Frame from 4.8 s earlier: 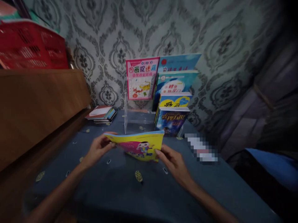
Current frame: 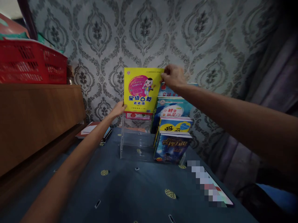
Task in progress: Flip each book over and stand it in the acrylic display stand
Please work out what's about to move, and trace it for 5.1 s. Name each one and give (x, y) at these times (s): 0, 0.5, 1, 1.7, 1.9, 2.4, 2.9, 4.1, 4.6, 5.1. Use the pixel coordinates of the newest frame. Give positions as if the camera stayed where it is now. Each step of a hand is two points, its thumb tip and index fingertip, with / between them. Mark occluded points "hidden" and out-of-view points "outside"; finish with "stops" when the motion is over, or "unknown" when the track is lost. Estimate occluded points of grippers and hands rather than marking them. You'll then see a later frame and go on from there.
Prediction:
yellow math workbook: (142, 90) (140, 93) (140, 100) stops
red-brown picture puzzle book: (88, 129) (88, 129) (88, 129) (88, 129) (88, 129) (88, 129) (88, 129) (92, 131) (91, 159) (113, 196)
left hand: (128, 106)/(129, 103) (125, 105)/(126, 102) (129, 102)/(130, 98) (129, 102)/(129, 99) (128, 102)/(129, 99) (129, 102)/(129, 99) (128, 102)/(128, 100) (91, 138)/(96, 133) (91, 175)/(95, 172) (109, 202)/(109, 186)
right hand: (161, 73)/(160, 75) (158, 78)/(156, 79) (159, 81)/(155, 76) (158, 81)/(154, 80) (156, 81)/(154, 77) (155, 84)/(154, 86) (154, 81)/(153, 80) (139, 185)/(134, 188) (140, 188)/(133, 190) (140, 191)/(133, 191)

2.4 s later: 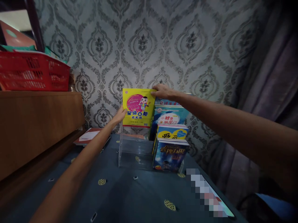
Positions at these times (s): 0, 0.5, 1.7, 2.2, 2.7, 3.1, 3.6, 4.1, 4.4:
red-brown picture puzzle book: (89, 136) (89, 136) (90, 138) (88, 167) (109, 207) (122, 215) (134, 215) (132, 208) (131, 206)
left hand: (127, 110)/(128, 106) (126, 109)/(126, 108) (89, 145)/(94, 140) (88, 185)/(92, 181) (106, 215)/(105, 196) outside/(117, 205) (130, 216)/(131, 199) (133, 200)/(131, 182) (122, 185)/(123, 176)
right hand: (151, 94)/(151, 95) (151, 91)/(150, 90) (137, 196)/(131, 199) (138, 199)/(131, 201) (138, 202)/(130, 202) outside (152, 216)/(144, 212) (147, 197)/(139, 193) (131, 190)/(123, 180)

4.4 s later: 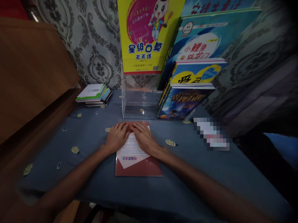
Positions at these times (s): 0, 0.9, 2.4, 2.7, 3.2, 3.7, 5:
left hand: (129, 132)/(129, 125) (126, 132)/(127, 125) (124, 144)/(129, 135) (124, 144)/(129, 136) (130, 142)/(134, 134) (150, 159)/(159, 153) (111, 184)/(123, 177)
right hand: (137, 135)/(130, 128) (145, 133)/(143, 124) (145, 133)/(141, 125) (136, 151)/(132, 138) (147, 128)/(141, 123) (146, 131)/(141, 124) (130, 163)/(124, 149)

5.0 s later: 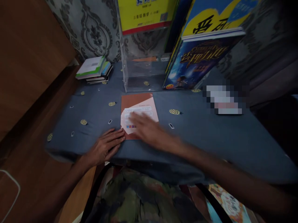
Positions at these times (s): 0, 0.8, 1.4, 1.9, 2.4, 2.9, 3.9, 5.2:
red-brown picture puzzle book: (139, 115) (141, 120) (149, 137) (155, 106) (148, 123) stops
left hand: (117, 144)/(127, 138) (124, 156)/(129, 139) (121, 161)/(135, 156) (118, 55)/(120, 72) (128, 102)/(131, 101) (129, 109)/(134, 103) (162, 121)/(169, 117) (135, 108)/(142, 103)
right hand: (133, 129)/(127, 118) (158, 160)/(153, 143) (180, 163)/(168, 151) (187, 96)/(184, 99) (165, 110)/(161, 105) (127, 110)/(128, 101) (165, 98)/(156, 95) (141, 118)/(138, 107)

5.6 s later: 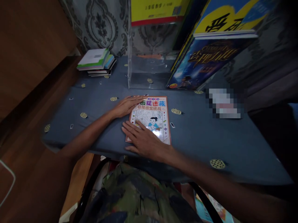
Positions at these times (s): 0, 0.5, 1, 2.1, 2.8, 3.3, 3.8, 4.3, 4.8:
red-brown picture puzzle book: (149, 120) (149, 119) (148, 120) (138, 110) (138, 110) (138, 109) (136, 113) (133, 114) (134, 117)
left hand: (137, 104)/(144, 101) (139, 105)/(145, 101) (139, 104)/(145, 101) (157, 116)/(154, 111) (157, 113)/(154, 114) (157, 115)/(154, 114) (135, 111)/(135, 103) (138, 113)/(135, 105) (144, 130)/(137, 116)
right hand: (124, 148)/(120, 129) (137, 164)/(131, 139) (153, 149)/(152, 127) unknown

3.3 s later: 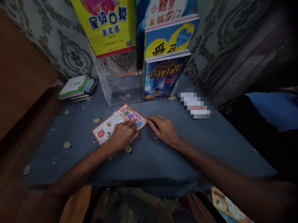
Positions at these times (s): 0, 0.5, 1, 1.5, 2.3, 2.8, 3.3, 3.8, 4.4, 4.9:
red-brown picture puzzle book: (118, 128) (118, 132) (116, 132) (118, 136) (117, 128) stops
left hand: (137, 130)/(135, 128) (117, 130)/(116, 122) (119, 132)/(116, 123) (128, 148)/(120, 134) (125, 150)/(125, 134) (126, 149)/(125, 142) (125, 147)/(126, 146) (124, 147)/(126, 146) (133, 122)/(135, 118) (128, 119)/(131, 112)
right hand: (148, 121)/(144, 120) (136, 117)/(132, 113) (131, 115)/(126, 111) (129, 116)/(123, 113) (131, 116)/(126, 114) (139, 146)/(128, 142) (140, 145)/(129, 141) (140, 152)/(129, 149) (140, 158)/(130, 155) (140, 158)/(130, 156)

